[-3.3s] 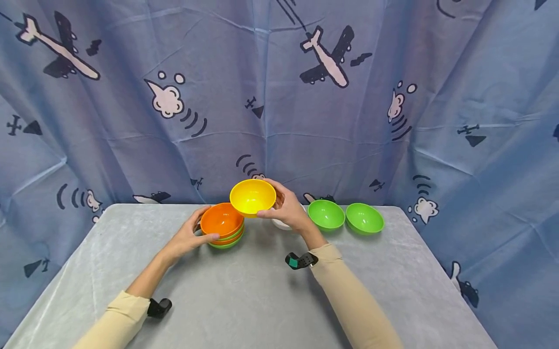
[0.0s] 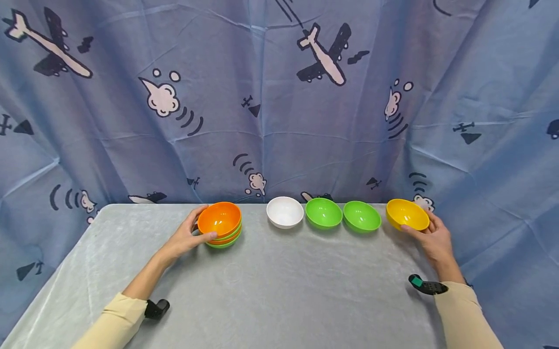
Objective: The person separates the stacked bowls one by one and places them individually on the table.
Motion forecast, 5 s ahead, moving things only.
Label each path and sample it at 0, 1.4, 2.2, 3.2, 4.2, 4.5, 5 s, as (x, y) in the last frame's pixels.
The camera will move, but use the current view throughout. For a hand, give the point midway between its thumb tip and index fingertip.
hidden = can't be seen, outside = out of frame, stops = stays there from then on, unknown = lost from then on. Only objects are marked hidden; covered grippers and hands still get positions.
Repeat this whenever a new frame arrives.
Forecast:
right hand: (423, 217) (414, 221) (419, 204) (375, 197) (314, 196) (289, 202) (264, 211)

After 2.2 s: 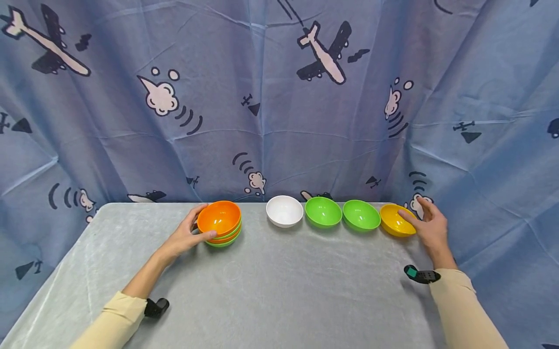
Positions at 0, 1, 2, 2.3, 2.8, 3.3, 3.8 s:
right hand: (419, 203) (374, 196) (314, 196) (289, 201) (264, 210) (244, 215) (237, 216)

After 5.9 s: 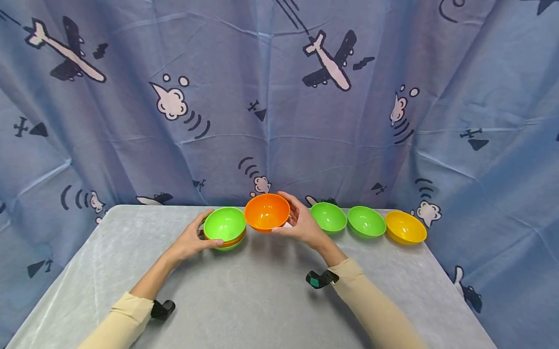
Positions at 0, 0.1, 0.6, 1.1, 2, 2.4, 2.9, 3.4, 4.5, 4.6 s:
orange bowl: (266, 212) (270, 214) (288, 227) (297, 245) (294, 252) stops
right hand: (284, 210) (288, 212) (305, 224) (313, 242) (311, 252) (311, 252) (310, 251) (311, 251) (335, 243) (336, 239)

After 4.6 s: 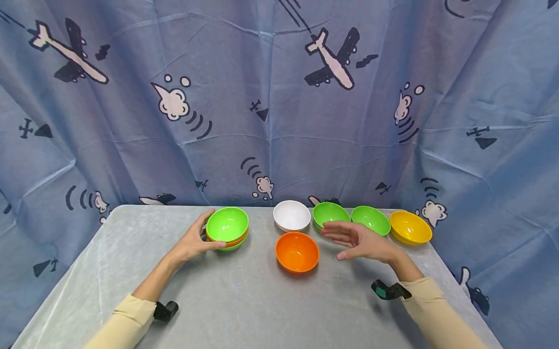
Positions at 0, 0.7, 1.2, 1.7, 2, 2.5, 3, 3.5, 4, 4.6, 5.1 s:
green bowl: (227, 225) (227, 225) (227, 225) (227, 225) (227, 225) (227, 225) (227, 225) (227, 225) (225, 220) (225, 213) (222, 211)
right hand: (339, 239) (324, 208) (289, 202) (255, 209) (248, 213) (243, 219) (243, 223) (241, 223) (242, 219) (242, 211) (242, 210)

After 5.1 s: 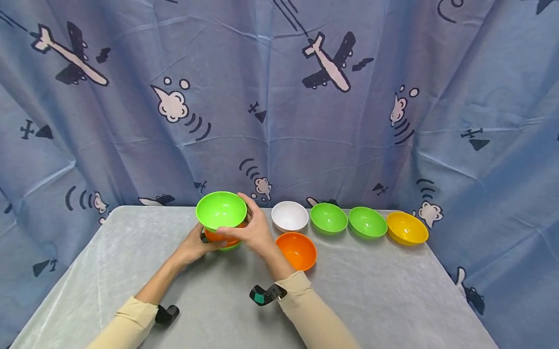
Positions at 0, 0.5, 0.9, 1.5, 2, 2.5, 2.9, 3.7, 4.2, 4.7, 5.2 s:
green bowl: (221, 211) (244, 205) (264, 206) (315, 212) (336, 222) (344, 237) (341, 244) (338, 253) stops
right hand: (241, 210) (261, 203) (281, 203) (332, 210) (352, 222) (360, 236) (358, 244) (355, 253) (356, 252) (371, 230) (347, 207)

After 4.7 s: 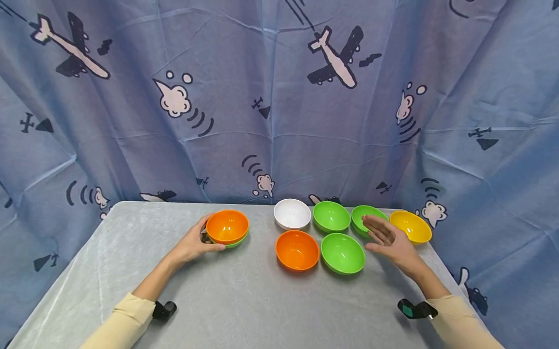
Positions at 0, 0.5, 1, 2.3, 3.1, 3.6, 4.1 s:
orange bowl: (227, 227) (227, 227) (227, 227) (227, 227) (228, 225) (224, 209) (244, 205)
right hand: (375, 230) (351, 206) (312, 204) (242, 224) (240, 223) (240, 208) (262, 203)

